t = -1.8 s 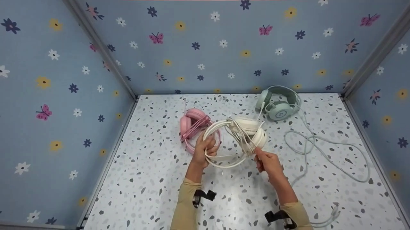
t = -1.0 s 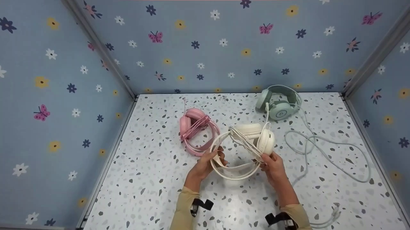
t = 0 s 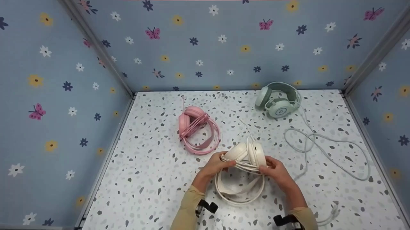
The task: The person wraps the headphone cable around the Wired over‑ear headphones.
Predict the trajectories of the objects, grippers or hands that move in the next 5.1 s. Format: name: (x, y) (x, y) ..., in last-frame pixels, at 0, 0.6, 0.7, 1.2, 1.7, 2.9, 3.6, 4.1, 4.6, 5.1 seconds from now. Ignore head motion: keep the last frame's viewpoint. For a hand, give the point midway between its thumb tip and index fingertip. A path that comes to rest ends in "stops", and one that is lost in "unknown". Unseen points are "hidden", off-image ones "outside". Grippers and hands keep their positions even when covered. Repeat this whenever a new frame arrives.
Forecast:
white over-ear headphones: (242, 171) (242, 133) (242, 126) (238, 111) (237, 113) stops
left hand: (231, 155) (224, 124) (220, 115) (223, 107) (225, 108) unknown
right hand: (254, 158) (271, 158) (271, 161) (271, 168) (271, 169) (268, 171) (263, 171) (274, 132) unknown

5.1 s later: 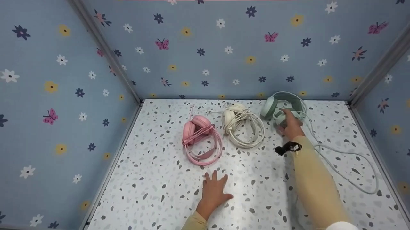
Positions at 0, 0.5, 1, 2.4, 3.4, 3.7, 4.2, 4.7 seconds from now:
mint green over-ear headphones: (283, 109) (291, 119) (281, 153) (253, 170) (248, 174) (253, 189) (247, 184) (244, 159)
left hand: (225, 182) (224, 181) (230, 174) (224, 163) (214, 165) (217, 172) (211, 171) (209, 155)
right hand: (286, 114) (301, 124) (300, 147) (262, 149) (262, 141) (263, 130) (254, 140) (243, 159)

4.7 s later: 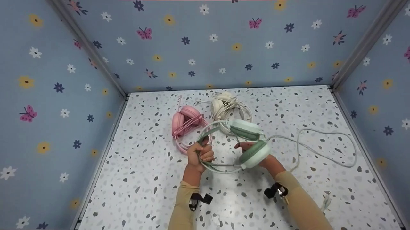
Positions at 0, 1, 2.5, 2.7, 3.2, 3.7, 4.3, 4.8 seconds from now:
mint green over-ear headphones: (233, 146) (213, 126) (238, 157) (236, 156) (234, 152) (227, 135) (212, 122) (211, 121)
left hand: (199, 144) (184, 136) (202, 146) (202, 147) (197, 147) (192, 138) (181, 130) (180, 130)
right hand: (233, 146) (251, 179) (255, 122) (247, 122) (239, 127) (236, 145) (240, 162) (243, 165)

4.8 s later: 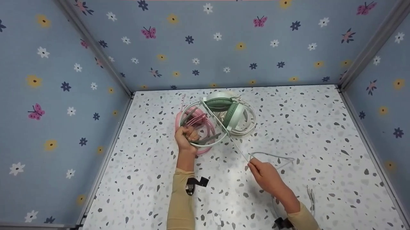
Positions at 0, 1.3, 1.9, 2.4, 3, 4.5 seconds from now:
mint green over-ear headphones: (213, 120) (238, 154) (242, 167) (233, 139) (211, 119) (229, 123)
left hand: (182, 129) (211, 142) (211, 150) (192, 138) (179, 129) (193, 126)
right hand: (245, 165) (263, 123) (262, 109) (253, 132) (253, 153) (218, 134)

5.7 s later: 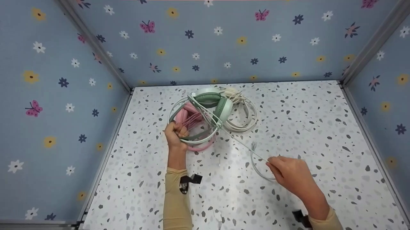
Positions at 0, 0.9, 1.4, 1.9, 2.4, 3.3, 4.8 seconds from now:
mint green over-ear headphones: (202, 117) (237, 142) (239, 143) (235, 135) (228, 124) (217, 117) (243, 150)
left hand: (173, 125) (208, 135) (210, 135) (202, 130) (194, 126) (187, 120) (211, 139)
right hand: (264, 160) (261, 118) (248, 115) unknown

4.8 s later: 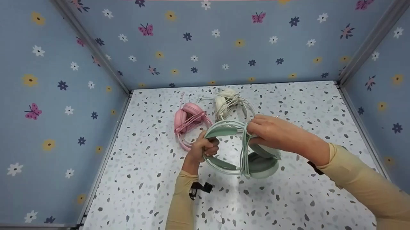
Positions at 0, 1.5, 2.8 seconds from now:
mint green over-ear headphones: (242, 150) (244, 154) (286, 118)
left hand: (210, 140) (207, 146) (225, 142)
right hand: (247, 137) (250, 130) (297, 112)

